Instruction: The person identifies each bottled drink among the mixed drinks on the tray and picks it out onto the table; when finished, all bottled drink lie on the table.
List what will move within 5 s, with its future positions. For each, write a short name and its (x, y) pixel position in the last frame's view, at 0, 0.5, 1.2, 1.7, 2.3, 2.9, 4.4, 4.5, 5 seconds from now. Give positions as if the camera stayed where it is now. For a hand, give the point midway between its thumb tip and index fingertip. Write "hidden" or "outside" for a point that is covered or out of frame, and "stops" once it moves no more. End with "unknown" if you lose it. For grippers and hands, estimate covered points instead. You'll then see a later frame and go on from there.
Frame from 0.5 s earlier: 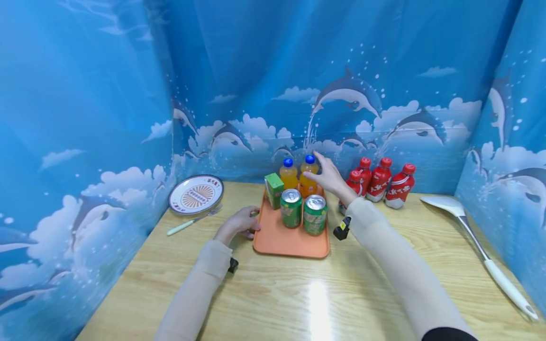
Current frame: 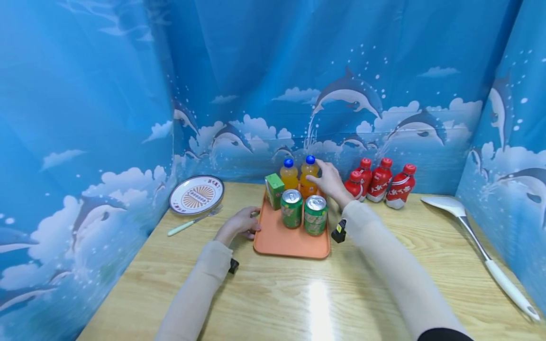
orange soda bottle with blue cap: (309, 177) (309, 177) (311, 168) (310, 164) (310, 166) (313, 165) (384, 179) (384, 180) (380, 188)
right hand: (310, 167) (309, 167) (311, 157) (313, 152) (314, 152) (317, 148) (391, 163) (392, 165) (383, 174)

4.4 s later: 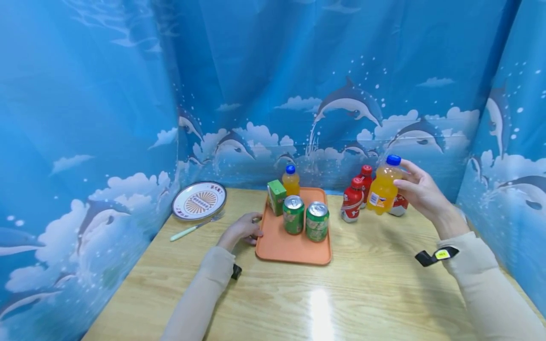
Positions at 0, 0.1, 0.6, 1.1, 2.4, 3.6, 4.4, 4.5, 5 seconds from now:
orange soda bottle with blue cap: (385, 186) (385, 187) (381, 195) (379, 199) stops
right hand: (392, 170) (392, 172) (384, 180) (379, 187) (383, 192) (319, 170) (296, 174) (295, 175) (290, 177)

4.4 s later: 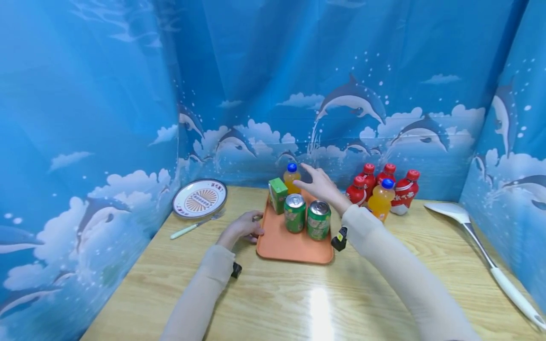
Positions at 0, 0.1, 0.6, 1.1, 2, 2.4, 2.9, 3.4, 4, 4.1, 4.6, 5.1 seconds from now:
orange soda bottle with blue cap: (293, 181) (293, 181) (293, 181) (293, 180) (294, 178) (298, 172) (300, 167) (303, 167) (304, 165) (305, 165) (312, 164) (335, 165)
right hand: (298, 173) (297, 173) (292, 175) (291, 175) (292, 173) (296, 161) (300, 154) (303, 152) (308, 150) (309, 149) (317, 147) (341, 148)

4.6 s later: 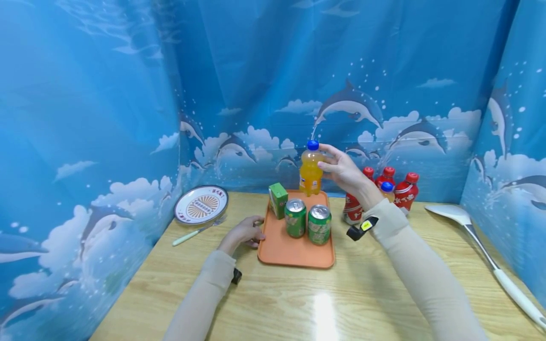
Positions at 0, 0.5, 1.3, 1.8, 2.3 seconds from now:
orange soda bottle with blue cap: (311, 169) (333, 169) (405, 189) (414, 204) (412, 209)
right hand: (316, 152) (339, 152) (412, 172) (418, 188) (414, 195)

